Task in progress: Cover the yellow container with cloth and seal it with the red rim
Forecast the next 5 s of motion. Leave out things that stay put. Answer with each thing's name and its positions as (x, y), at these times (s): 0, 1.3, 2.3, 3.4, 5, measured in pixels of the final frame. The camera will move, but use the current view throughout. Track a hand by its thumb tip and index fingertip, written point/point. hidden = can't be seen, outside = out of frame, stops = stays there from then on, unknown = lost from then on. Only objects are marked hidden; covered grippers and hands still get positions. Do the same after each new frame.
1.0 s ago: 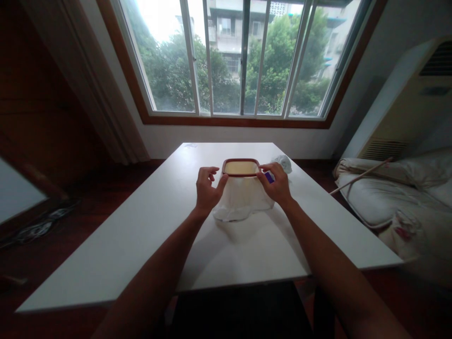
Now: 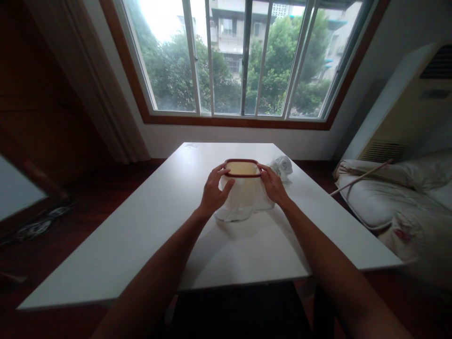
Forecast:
red rectangular rim: (242, 169) (240, 172) (239, 174) (244, 178) (262, 153)
yellow plastic container: (242, 185) (240, 187) (239, 189) (243, 192) (260, 168)
thin white cloth liner: (242, 200) (240, 203) (239, 205) (242, 209) (257, 174)
left hand: (232, 180)/(231, 170) (227, 177)/(227, 172) (234, 183)/(227, 179) (233, 183)/(227, 180) (238, 205)/(231, 183)
right hand: (263, 172)/(257, 166) (260, 173)/(255, 170) (255, 177)/(256, 179) (259, 179)/(250, 173) (260, 180)/(273, 162)

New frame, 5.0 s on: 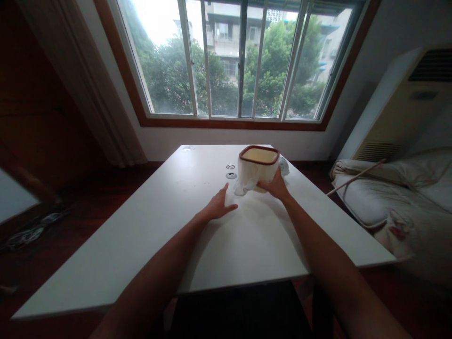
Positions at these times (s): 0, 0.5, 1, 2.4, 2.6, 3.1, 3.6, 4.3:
red rectangular rim: (259, 155) (288, 159) (293, 159) (292, 159) (292, 159) (291, 158) (290, 152) (238, 172)
yellow plastic container: (258, 169) (286, 172) (291, 172) (291, 172) (291, 172) (289, 169) (288, 164) (233, 186)
thin white cloth liner: (255, 176) (281, 175) (284, 173) (288, 177) (288, 177) (283, 174) (280, 169) (233, 195)
left hand: (237, 207)/(229, 185) (236, 208)/(234, 195) (236, 209)/(234, 196) (223, 198)/(218, 190) (223, 198)/(218, 190) (229, 202)/(229, 197) (231, 198)/(228, 185) (232, 199)/(215, 168)
right hand: (258, 182)/(271, 164) (278, 179)/(303, 168) (278, 180)/(306, 172) (248, 195)/(252, 187) (247, 195)/(252, 187) (286, 169)/(293, 157) (285, 167)/(284, 165) (251, 187)/(252, 187)

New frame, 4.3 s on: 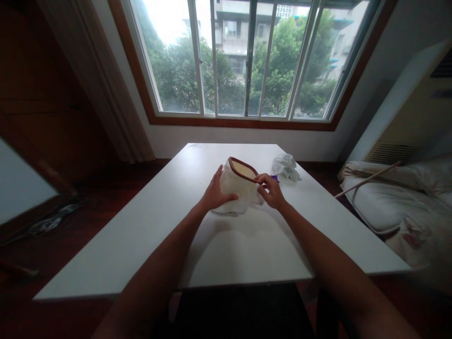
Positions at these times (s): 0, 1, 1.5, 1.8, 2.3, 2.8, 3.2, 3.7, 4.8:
red rectangular rim: (243, 170) (246, 170) (288, 153) (279, 157) (252, 184) (259, 192) (247, 206) (251, 216) (214, 210)
yellow plastic container: (238, 185) (240, 184) (239, 182) (233, 178) (223, 173) (228, 175) (226, 169) stops
thin white cloth liner: (237, 193) (241, 194) (245, 192) (238, 187) (228, 180) (230, 185) (231, 176) stops
right hand: (256, 186)/(258, 186) (258, 183)/(258, 188) (290, 163)/(283, 172) (274, 169)/(272, 175) (254, 202)/(259, 206) (255, 203)/(267, 208) (254, 211)/(262, 215) (262, 189)/(263, 192) (262, 192)/(262, 195)

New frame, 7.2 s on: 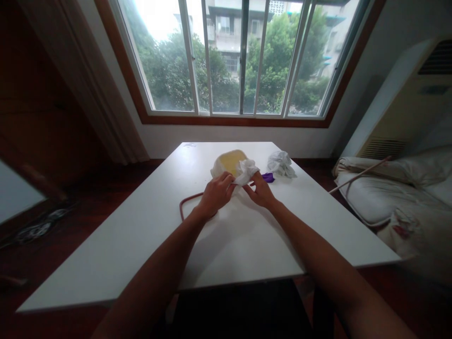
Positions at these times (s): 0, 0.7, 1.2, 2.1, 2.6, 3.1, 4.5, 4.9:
yellow plastic container: (232, 168) (236, 172) (236, 175) (239, 171) (246, 169) (245, 169) (249, 172) (243, 169)
thin white cloth liner: (239, 173) (223, 173) (222, 165) (187, 171) (203, 197) (201, 197) (165, 182) (151, 187)
left hand: (234, 184)/(235, 184) (195, 166)/(197, 164) (206, 171)/(187, 153) (153, 178)/(153, 171) (206, 185)/(198, 170) (202, 185)/(205, 182) (200, 186)/(187, 178) (215, 207)/(207, 189)
right hand: (243, 185)/(243, 176) (244, 188)/(241, 182) (247, 188)/(243, 185) (252, 184)/(249, 180) (256, 180)/(255, 176) (256, 180)/(255, 176) (256, 174)/(254, 164) (247, 179)/(247, 162)

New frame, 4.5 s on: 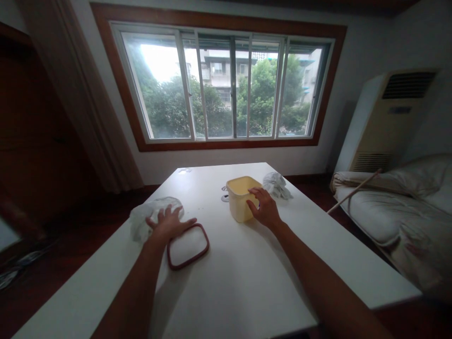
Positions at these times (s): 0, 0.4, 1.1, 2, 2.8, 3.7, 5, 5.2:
yellow plastic container: (244, 199) (237, 195) (224, 192) stops
thin white cloth liner: (154, 218) (135, 226) stops
crumpled grayish-white cloth liner: (277, 186) (277, 186) (277, 186) (273, 184) (257, 190) (237, 221) (235, 227) (236, 226)
left hand: (193, 217)/(180, 208) (209, 240)/(201, 220) (234, 221)/(231, 201) (232, 225)/(229, 225) (234, 221)/(230, 208) (222, 213)/(222, 216) (234, 217)/(232, 218) (234, 216)/(231, 219)
right hand: (250, 201)/(247, 191) (242, 207)/(240, 189) (253, 205)/(252, 193) (269, 189)/(269, 186) (266, 175)/(270, 165) (259, 206)/(250, 206) (246, 214)/(238, 217) (248, 212)/(240, 213)

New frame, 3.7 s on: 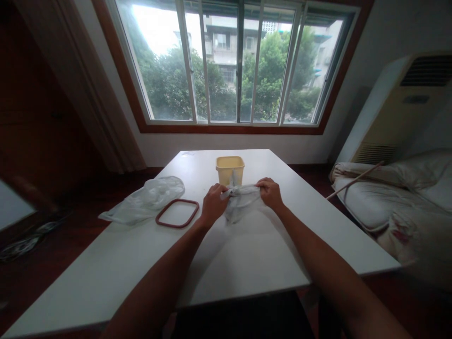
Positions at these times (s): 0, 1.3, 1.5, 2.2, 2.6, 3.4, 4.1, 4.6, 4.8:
crumpled grayish-white cloth liner: (242, 201) (241, 205) (242, 204) (240, 207) (240, 206) (240, 206) (239, 205) (242, 211) (241, 207)
left hand: (227, 194)/(228, 196) (239, 197)/(236, 198) (239, 197)/(235, 199) (235, 192)/(231, 193) (235, 198)/(234, 195) (237, 197)/(238, 193) (220, 188)/(217, 184) (234, 195)/(236, 192) (227, 190)/(229, 188)
right hand: (262, 189)/(254, 189) (250, 195)/(243, 197) (252, 193)/(245, 194) (249, 191)/(246, 191) (252, 190)/(249, 191) (251, 199)/(240, 194) (253, 190)/(250, 192) (242, 199)/(240, 195) (250, 190)/(250, 194)

